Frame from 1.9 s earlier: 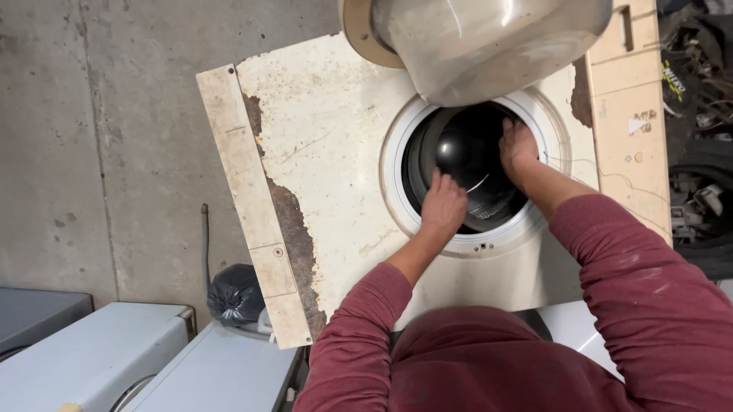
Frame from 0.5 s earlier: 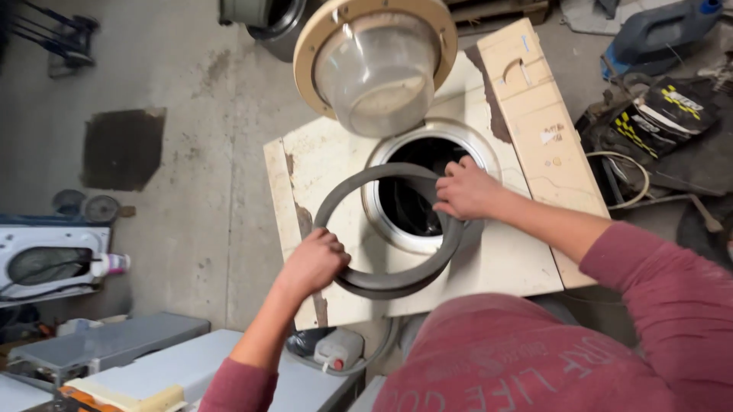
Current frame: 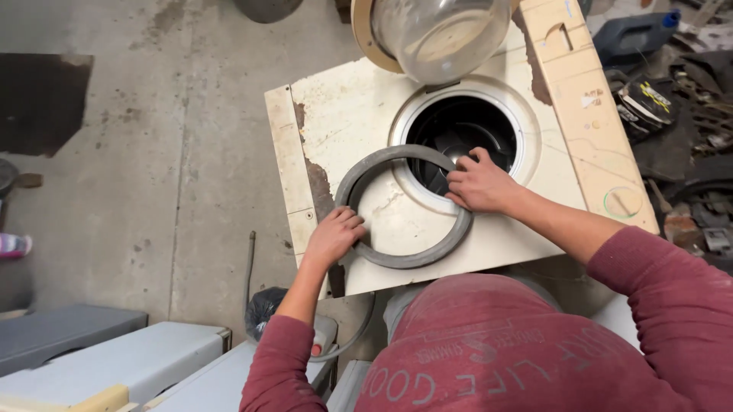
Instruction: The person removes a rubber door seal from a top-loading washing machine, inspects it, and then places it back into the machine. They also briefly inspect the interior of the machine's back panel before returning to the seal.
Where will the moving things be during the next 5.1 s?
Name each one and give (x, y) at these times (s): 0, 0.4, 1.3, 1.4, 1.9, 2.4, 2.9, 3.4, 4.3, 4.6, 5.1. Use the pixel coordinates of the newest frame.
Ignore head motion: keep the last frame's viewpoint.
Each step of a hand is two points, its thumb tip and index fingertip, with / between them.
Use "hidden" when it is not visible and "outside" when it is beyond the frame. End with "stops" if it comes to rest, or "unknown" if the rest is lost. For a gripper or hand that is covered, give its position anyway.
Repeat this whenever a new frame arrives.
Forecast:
gray rubber door seal: (403, 206) (406, 203) (389, 184) (387, 185) (374, 191) (369, 192) (344, 214) (349, 210) (349, 204) (353, 204) (358, 201)
left hand: (355, 235)/(355, 235) (334, 229)/(328, 214) (312, 207)/(327, 199) (309, 207)/(329, 205) (303, 221)/(333, 235) (298, 224)/(329, 230) (300, 241)/(322, 231) (290, 237)/(311, 220) (295, 239)/(310, 222) (306, 238)/(318, 222) (303, 235)/(316, 218)
right hand: (448, 196)/(460, 189) (483, 169)/(482, 163) (462, 138)/(443, 133) (456, 136)/(439, 143) (439, 142)/(443, 175) (435, 152)/(435, 170) (420, 205)/(404, 179) (424, 176)/(421, 162) (414, 178)/(406, 154) (419, 176)/(410, 147) (428, 171)/(418, 141)

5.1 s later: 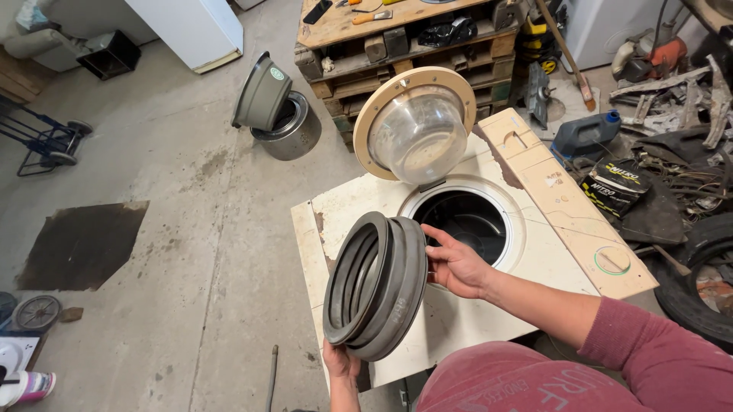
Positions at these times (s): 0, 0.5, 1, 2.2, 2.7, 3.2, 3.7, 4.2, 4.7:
gray rubber door seal: (376, 286) (373, 288) (377, 280) (418, 264) (447, 246) (453, 244) (470, 250) (445, 260) (402, 270)
left hand: (329, 328)/(341, 311) (335, 320)/(350, 307) (336, 311)/(350, 298) (338, 309)/(352, 294) (383, 274)/(389, 274) (399, 268)/(408, 272) (439, 276)/(439, 267) (387, 282)/(393, 285) (343, 315)/(348, 317)
right hand: (430, 249)/(418, 227) (426, 247)/(411, 226) (428, 242)/(416, 216) (488, 236)/(470, 236) (496, 236)/(475, 234) (492, 247)/(488, 249) (479, 261)/(474, 264) (499, 254)/(490, 254) (467, 252)/(459, 254)

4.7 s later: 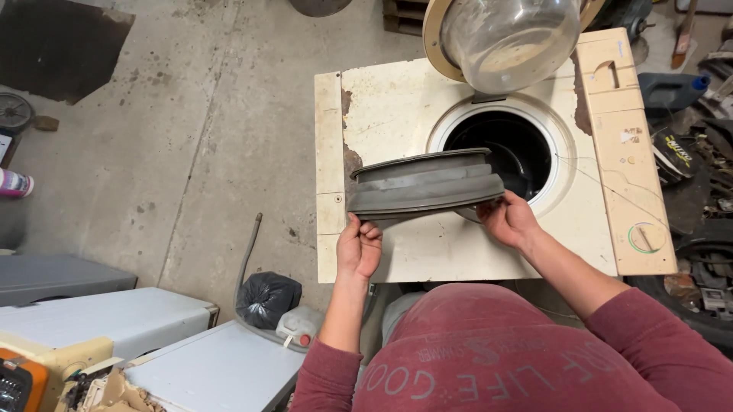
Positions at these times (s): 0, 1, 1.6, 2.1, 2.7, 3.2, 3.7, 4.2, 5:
gray rubber door seal: (425, 185) (399, 193) (388, 173) (388, 192) (403, 208) (403, 208) (403, 208) (397, 207) (397, 207)
left hand: (351, 213)/(355, 217) (319, 225)/(325, 221) (323, 210)/(324, 198) (313, 200)/(321, 206) (339, 216)/(331, 201) (351, 223)/(336, 202) (344, 221)/(331, 207) (320, 240)/(311, 232) (348, 280)/(335, 262)
right hand: (499, 187)/(489, 187) (481, 196)/(474, 192) (447, 188)/(458, 172) (470, 185)/(459, 171) (463, 203)/(465, 194) (456, 211)/(462, 195) (467, 219)/(482, 196) (525, 242)/(531, 228) (578, 226)/(577, 217)

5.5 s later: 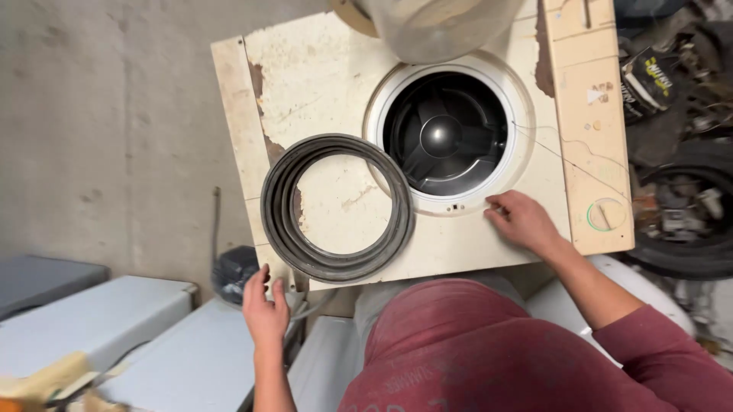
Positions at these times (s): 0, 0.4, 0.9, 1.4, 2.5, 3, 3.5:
gray rubber door seal: (338, 208) (338, 208) (338, 208) (338, 208) (338, 207) (335, 194) (322, 203)
left hand: (278, 281)/(266, 266) (266, 267)/(259, 256) (255, 282)/(247, 273) (267, 285)/(257, 273) (255, 242)/(245, 218) (244, 216)/(259, 203) (249, 236)/(261, 212)
right hand: (488, 212)/(490, 202) (466, 160)/(467, 147) (498, 154)/(507, 135) (486, 142)/(495, 133) (388, 290)/(371, 259) (394, 249)/(385, 242) (381, 258)/(371, 244)

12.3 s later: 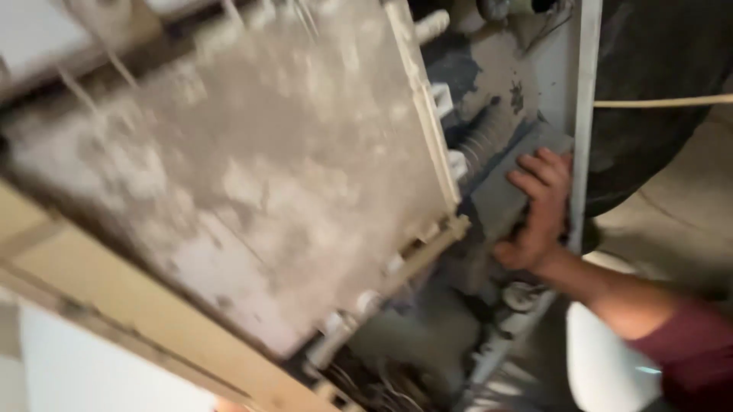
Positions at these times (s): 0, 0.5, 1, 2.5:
right hand: (492, 245)/(511, 172) (505, 261)/(531, 187) outside (132, 374)/(78, 378)

